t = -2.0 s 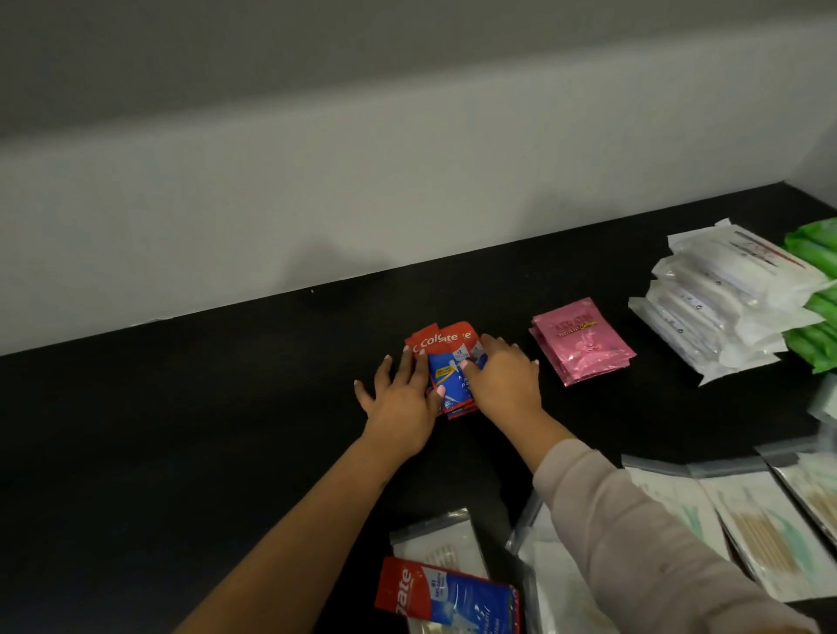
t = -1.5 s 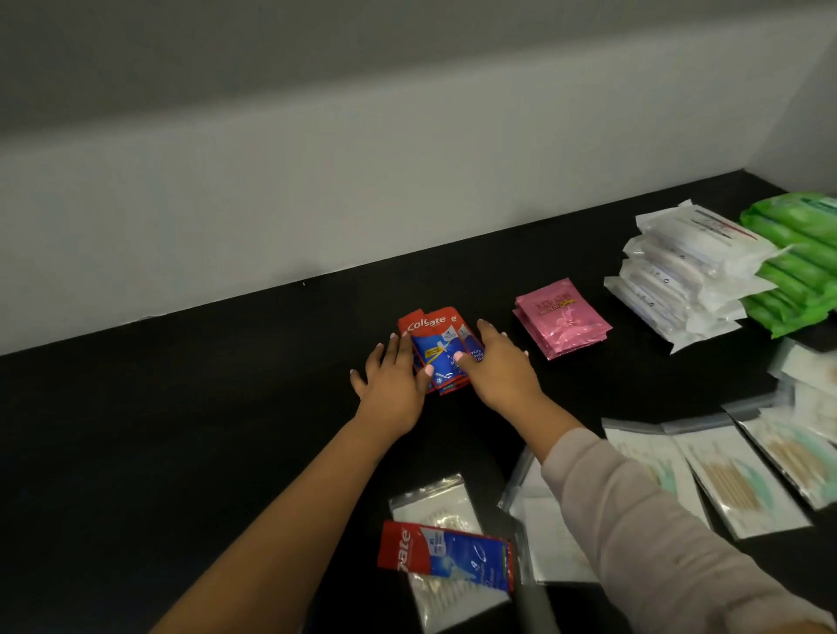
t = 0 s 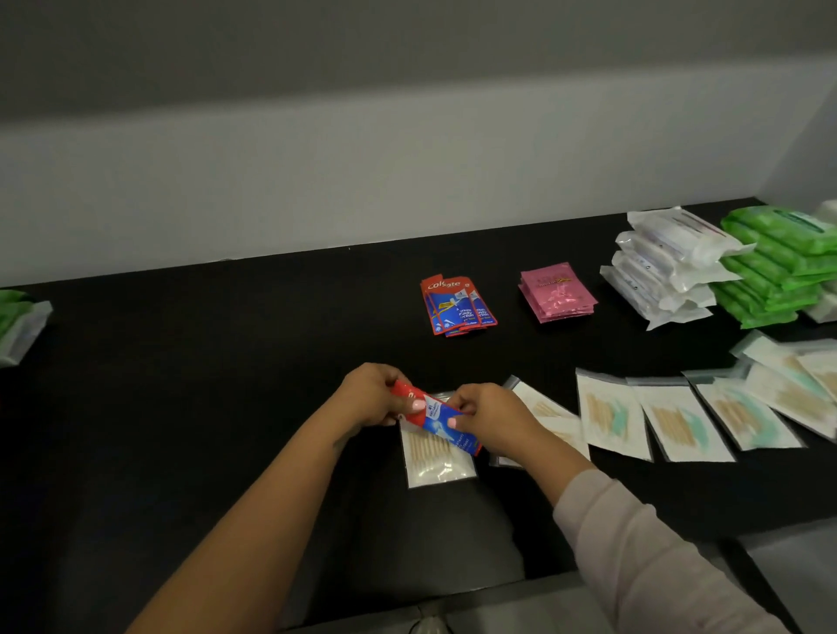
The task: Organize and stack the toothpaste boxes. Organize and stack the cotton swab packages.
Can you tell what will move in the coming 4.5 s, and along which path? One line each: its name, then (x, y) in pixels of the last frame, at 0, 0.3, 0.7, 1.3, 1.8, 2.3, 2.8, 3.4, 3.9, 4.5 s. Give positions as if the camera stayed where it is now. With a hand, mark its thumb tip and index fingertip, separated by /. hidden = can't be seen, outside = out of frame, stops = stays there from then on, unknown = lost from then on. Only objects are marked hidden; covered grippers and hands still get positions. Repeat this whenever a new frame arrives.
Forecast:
red and blue Colgate toothpaste sachet: (435, 416) (446, 355) (461, 300) (454, 313) (452, 303) (461, 297) (447, 305) stops
pair of clear cotton swab packets: (547, 421) (547, 421) (547, 421) (547, 421) (547, 421) (547, 421) (547, 421) (547, 421) (547, 421) (532, 435)
clear packet of swabs and teal floss picks: (612, 414) (612, 414) (612, 414) (612, 414) (612, 414) (612, 414) (612, 414) (608, 417) (594, 379) (519, 337)
left hand: (419, 404)/(415, 391) (432, 322)/(425, 317) (453, 267)/(446, 261) (457, 278)/(451, 268) (445, 297)/(428, 274) (461, 289)/(444, 259) (562, 329)/(555, 296) (622, 407)/(568, 359) (608, 375)/(566, 342) (536, 334)/(503, 306)
right hand: (446, 420)/(444, 406) (455, 369)/(453, 351) (467, 302)/(471, 284) (461, 310)/(461, 294) (458, 308)/(465, 286) (480, 301)/(483, 280) (614, 346)/(615, 329) (687, 422)/(704, 407) (672, 393)/(687, 385) (549, 456)/(546, 409)

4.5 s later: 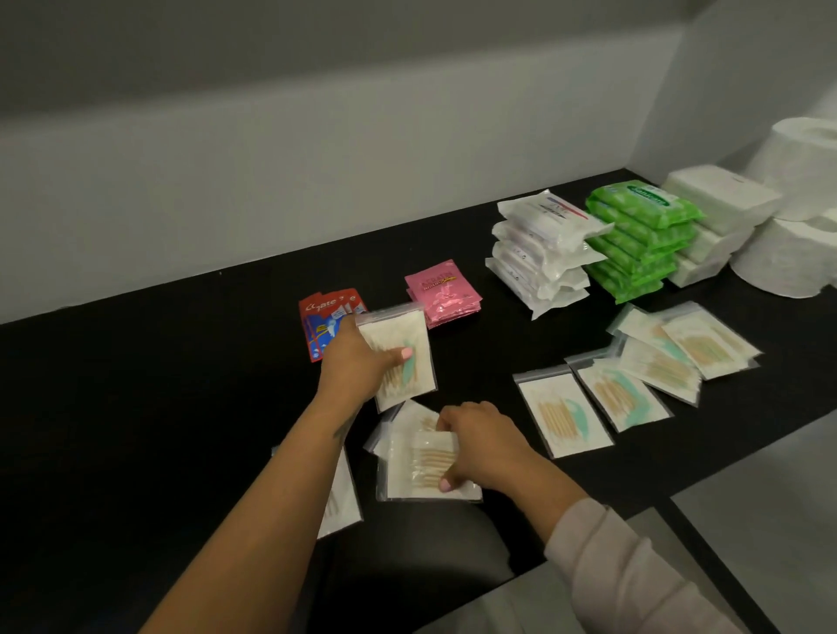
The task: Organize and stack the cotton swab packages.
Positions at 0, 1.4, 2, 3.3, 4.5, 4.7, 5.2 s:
clear packet of cotton swabs: (336, 497) (336, 497) (315, 493) (285, 360) (225, 336) (229, 318) (171, 387)
pair of clear cotton swab packets: (422, 457) (474, 364) (410, 374) (309, 366) (251, 348) hidden hidden
clear packet of swabs and teal floss picks: (396, 356) (415, 417) (417, 424) stops
left hand: (410, 351)/(377, 324) (423, 407)/(379, 373) (313, 480)/(312, 429) (301, 377)/(284, 339) (237, 334)/(205, 305) (262, 318)/(241, 288) (399, 379)/(388, 348)
right hand: (437, 480)/(435, 427) (469, 357)/(471, 357) (405, 371)/(405, 367) (300, 379)/(312, 341) (248, 347)/(252, 318) (277, 334)/(284, 302) (420, 355)/(431, 323)

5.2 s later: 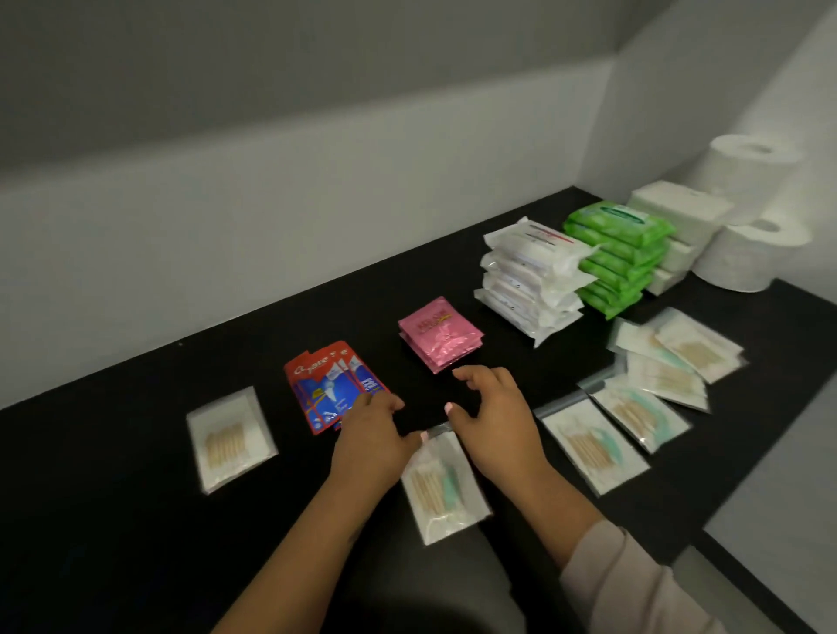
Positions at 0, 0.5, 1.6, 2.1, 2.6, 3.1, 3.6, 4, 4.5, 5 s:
clear packet of swabs and teal floss picks: (442, 485) (421, 529) (462, 481) (494, 440) hidden hidden hidden hidden hidden hidden
clear packet of swabs and teal floss picks: (592, 443) (592, 443) (517, 458) (492, 433) (490, 436) (523, 436) (533, 439) (527, 434) hidden hidden
clear packet of swabs and teal floss picks: (696, 346) (696, 346) (696, 346) (696, 346) (696, 346) (706, 366) (694, 364) (684, 364) (526, 437) (513, 437)
left hand: (422, 431)/(401, 397) (422, 515)/(383, 470) (455, 454)/(445, 431) (495, 457)/(487, 411) (492, 451)/(480, 415) (529, 442)/(514, 418) (540, 445)/(523, 421) (532, 444)/(514, 418) (534, 439)/(500, 408) (501, 458)/(482, 409)
right hand: (448, 403)/(452, 365) (527, 440)/(537, 407) (527, 462)/(519, 452) (502, 450)/(510, 416) (561, 454)/(546, 410) (702, 391)/(705, 366) (696, 401)/(723, 362) (679, 380)/(677, 369) (526, 465)/(554, 439) (523, 455)/(518, 420)

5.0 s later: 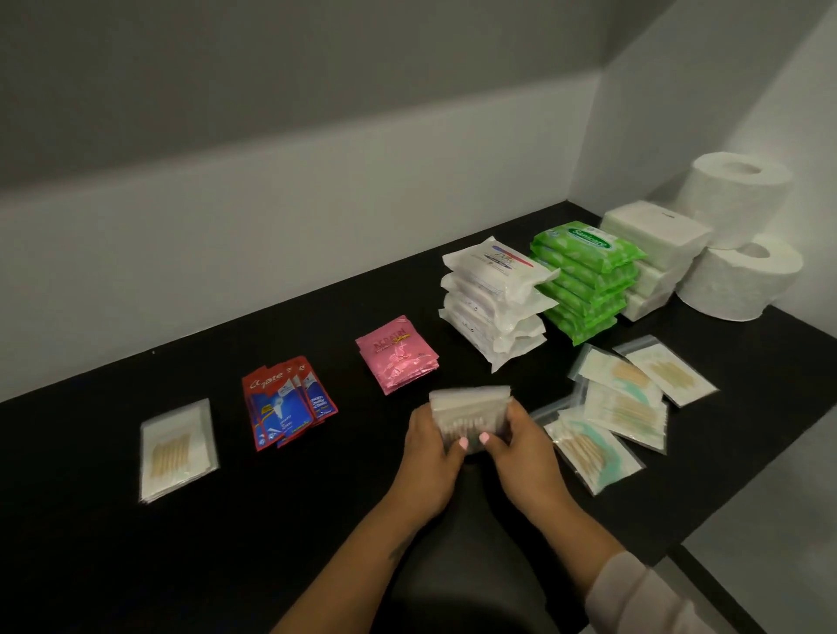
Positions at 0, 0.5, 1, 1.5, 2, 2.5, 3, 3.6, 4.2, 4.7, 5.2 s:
clear packet of swabs and teal floss picks: (469, 418) (233, 386) (151, 435) (162, 440) (172, 447) stops
clear packet of swabs and teal floss picks: (668, 371) (668, 371) (668, 371) (668, 371) (668, 371) (668, 371) (668, 371) (647, 361) (648, 353) (559, 380) (546, 387)
left hand: (462, 437)/(450, 395) (244, 400)/(222, 370) (152, 441)/(148, 442) (156, 442)/(128, 433) (149, 394)/(105, 367) (325, 350)/(309, 329) (514, 360)/(493, 334) (580, 363)/(561, 338) (619, 366)/(594, 357) (561, 364)/(553, 359) (545, 370)/(542, 365)
right hand: (481, 437)/(479, 405) (269, 393)/(273, 358) (180, 437)/(192, 415) (165, 438)/(186, 417) (165, 406)/(183, 370) (330, 362)/(334, 339) (540, 354)/(543, 340) (668, 376)/(683, 350) (653, 360)/(664, 345) (614, 373)/(635, 354) (625, 390)/(647, 363)

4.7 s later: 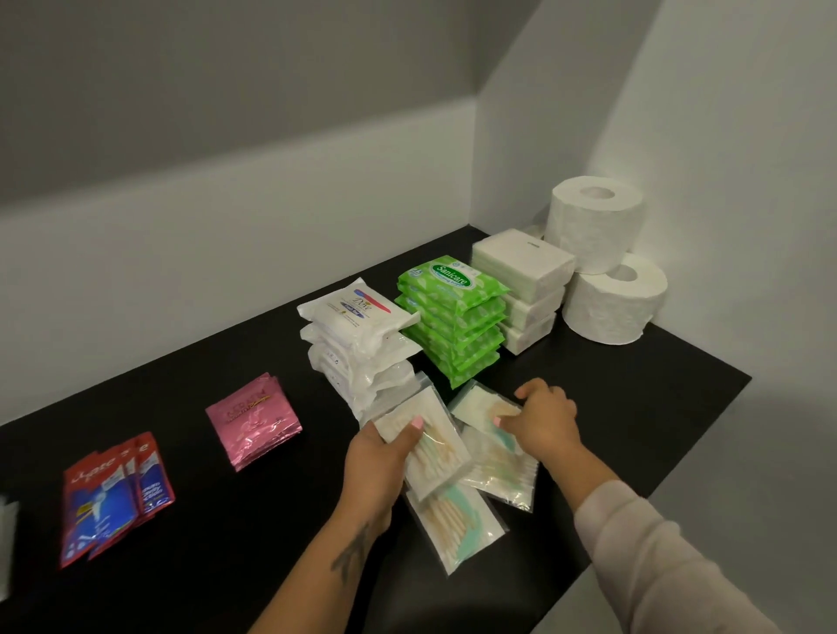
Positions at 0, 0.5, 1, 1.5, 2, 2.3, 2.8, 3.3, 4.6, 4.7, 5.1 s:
clear packet of swabs and teal floss picks: (421, 438) (410, 446) (428, 444) (442, 436) (455, 423) (450, 438) (178, 440) hidden hidden hidden hidden
clear packet of swabs and teal floss picks: (488, 414) (494, 423) (510, 431) (498, 410) (456, 418) (453, 431) (213, 427) outside outside outside outside
left hand: (419, 421)/(417, 414) (406, 429)/(408, 421) (411, 430)/(425, 424) (418, 423)/(438, 419) (461, 438)/(452, 415) (443, 451)/(439, 427) (170, 457)/(141, 429) outside outside outside (61, 462)/(49, 466)
right hand: (493, 416)/(517, 392) (506, 433)/(529, 401) (529, 438)/(543, 412) (511, 414)/(517, 404) (462, 446)/(469, 411) (462, 450)/(458, 426) (203, 453)/(216, 416) outside outside outside (113, 473)/(122, 450)

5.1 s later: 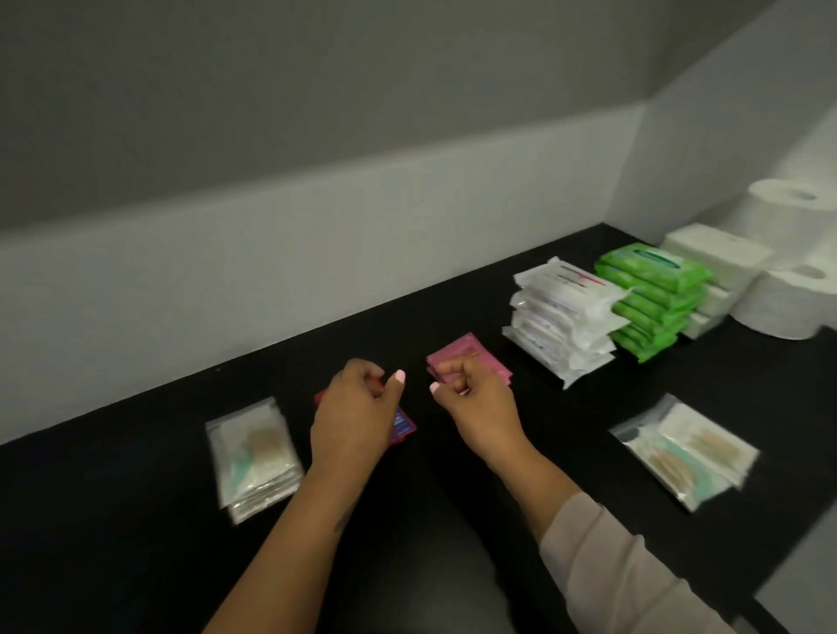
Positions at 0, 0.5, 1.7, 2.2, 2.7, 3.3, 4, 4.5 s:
clear packet of swabs and teal floss picks: (708, 442) (708, 442) (744, 411) (704, 423) (682, 404) (621, 393) (287, 398) (244, 445)
clear packet of swabs and teal floss picks: (670, 461) (670, 461) (669, 463) (673, 443) (679, 408) (622, 396) (286, 401) (240, 449)
left hand: (401, 369)/(384, 372) (577, 388)/(556, 372) (663, 455)/(601, 406) (673, 436)/(663, 415) (677, 420)/(669, 381) (605, 399)/(593, 369) (273, 401)/(257, 379) (229, 443)/(219, 429)
right hand: (431, 385)/(432, 368) (623, 387)/(627, 373) (748, 411)/(751, 418) (719, 435)/(725, 438) (689, 413)/(695, 392) (634, 404)/(624, 386) (311, 395)/(313, 360) (266, 429)/(262, 403)

